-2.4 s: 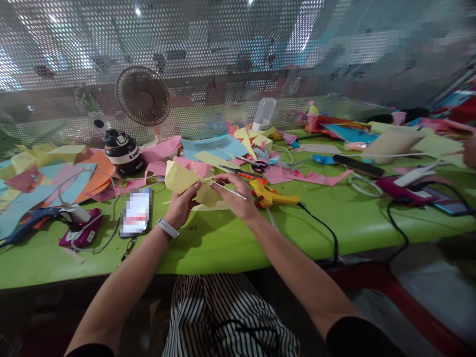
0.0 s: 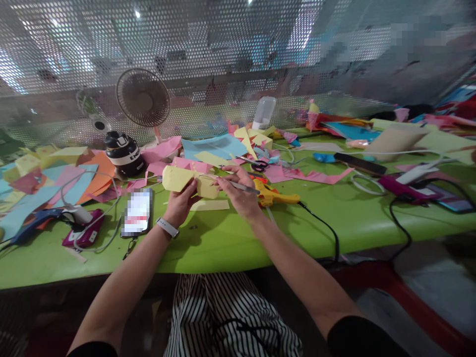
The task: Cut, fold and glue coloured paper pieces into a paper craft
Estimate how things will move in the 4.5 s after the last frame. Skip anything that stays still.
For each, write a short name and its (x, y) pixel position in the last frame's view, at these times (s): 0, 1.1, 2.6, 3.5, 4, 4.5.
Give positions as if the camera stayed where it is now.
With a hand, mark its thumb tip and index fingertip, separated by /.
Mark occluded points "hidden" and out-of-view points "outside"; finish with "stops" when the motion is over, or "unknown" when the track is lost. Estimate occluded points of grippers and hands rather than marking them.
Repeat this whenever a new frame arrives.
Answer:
folded yellow paper craft: (189, 182) (189, 182) (190, 178) (178, 177) (179, 179) (182, 180)
metal tweezers: (239, 186) (239, 187) (237, 182) (222, 194) stops
yellow hot glue gun: (273, 196) (273, 196) (273, 196) (261, 191) (233, 178) (226, 184)
right hand: (217, 179)/(221, 172) (218, 178)/(222, 173) (221, 176)/(217, 171) (273, 202)/(267, 193) (225, 190)/(223, 188) (228, 197)/(218, 195)

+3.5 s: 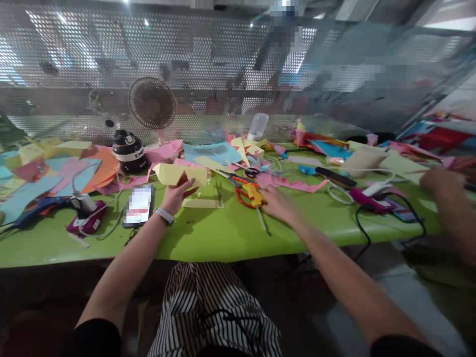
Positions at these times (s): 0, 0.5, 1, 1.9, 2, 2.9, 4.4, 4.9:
yellow hot glue gun: (253, 194) (230, 179) (223, 185) (221, 185) (220, 185) (220, 184) (250, 191) (252, 193)
left hand: (194, 181)/(190, 176) (197, 183)/(194, 177) (203, 186)/(201, 180) (203, 187)/(201, 180) (203, 187)/(201, 180) (203, 187)/(201, 181) (190, 176)/(185, 170) (189, 176)/(184, 173)
right hand: (262, 204)/(258, 197) (221, 190)/(220, 188) (223, 197)/(215, 195) (211, 193)/(208, 187) unknown

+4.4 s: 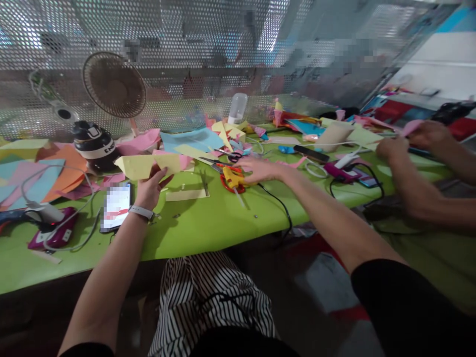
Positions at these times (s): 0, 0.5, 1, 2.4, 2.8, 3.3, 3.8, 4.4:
metal tweezers: (204, 182) (205, 188) (206, 193) (195, 176) (196, 174) (198, 176) (202, 171) (197, 176)
right hand: (242, 178)/(230, 168) (204, 180)/(201, 185) (202, 199)/(201, 195) (187, 181)/(186, 183) (189, 178)/(187, 182) (188, 181)/(187, 184) (190, 177)/(186, 174) (188, 180)/(184, 180)

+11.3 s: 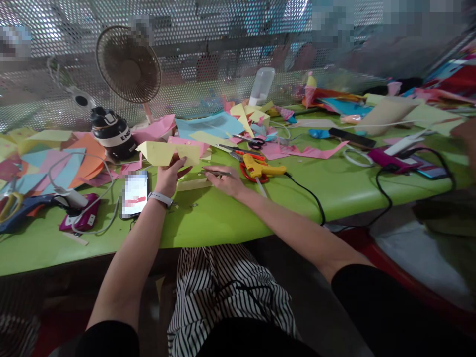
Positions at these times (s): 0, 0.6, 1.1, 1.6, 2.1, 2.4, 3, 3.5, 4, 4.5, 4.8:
folded yellow paper craft: (170, 154) (170, 154) (169, 154) (170, 154) (178, 157) (184, 157) (184, 157) (186, 157) stops
metal tweezers: (217, 173) (216, 172) (218, 171) (222, 168) hidden (238, 142) (236, 143) (240, 143) (240, 141) (246, 135) (247, 133)
left hand: (188, 159)/(183, 156) (187, 159)/(183, 156) (187, 159)/(183, 156) (188, 160)/(182, 157) (196, 163)/(192, 159) (202, 164)/(198, 160) (203, 167)/(200, 162) stops
right hand: (205, 174)/(199, 171) (207, 174)/(202, 172) (208, 173)/(202, 172) (207, 171)/(203, 170) (222, 155)/(216, 152) (219, 158)/(213, 156) (219, 158)/(215, 156) (219, 159)/(214, 158) (219, 159)/(217, 157) (221, 154)/(222, 153) (221, 153)/(223, 152)

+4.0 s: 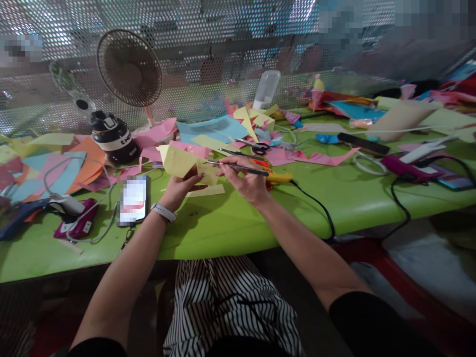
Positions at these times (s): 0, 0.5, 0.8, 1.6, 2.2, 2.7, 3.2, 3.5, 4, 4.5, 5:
folded yellow paper craft: (187, 164) (188, 164) (188, 163) (187, 163) (179, 152) (168, 157) (166, 156) (168, 159) (182, 165) (181, 169) (188, 162)
metal tweezers: (241, 168) hidden hidden hidden (244, 169) (223, 179) (219, 192) stops
yellow hot glue gun: (276, 178) (276, 178) (276, 178) (276, 178) (276, 178) (276, 178) (258, 176) (254, 176) (267, 179) stops
left hand: (206, 176)/(202, 170) (204, 175)/(203, 169) (204, 176)/(203, 169) (203, 175)/(202, 168) (186, 163)/(183, 157) (184, 165)/(176, 158) (183, 164)/(177, 156) (184, 166)/(178, 159) (197, 174)/(194, 166) (196, 166)/(190, 164) (201, 175)/(199, 167)
right hand: (220, 167)/(218, 165) (223, 162)/(224, 160) (223, 161)/(225, 159) (223, 160)/(225, 159) (223, 159)/(228, 156) (230, 180)/(214, 178) (267, 183)/(258, 175) (265, 183)/(259, 172) (204, 165)/(213, 173) (201, 173)/(212, 180) (211, 164)/(217, 174)

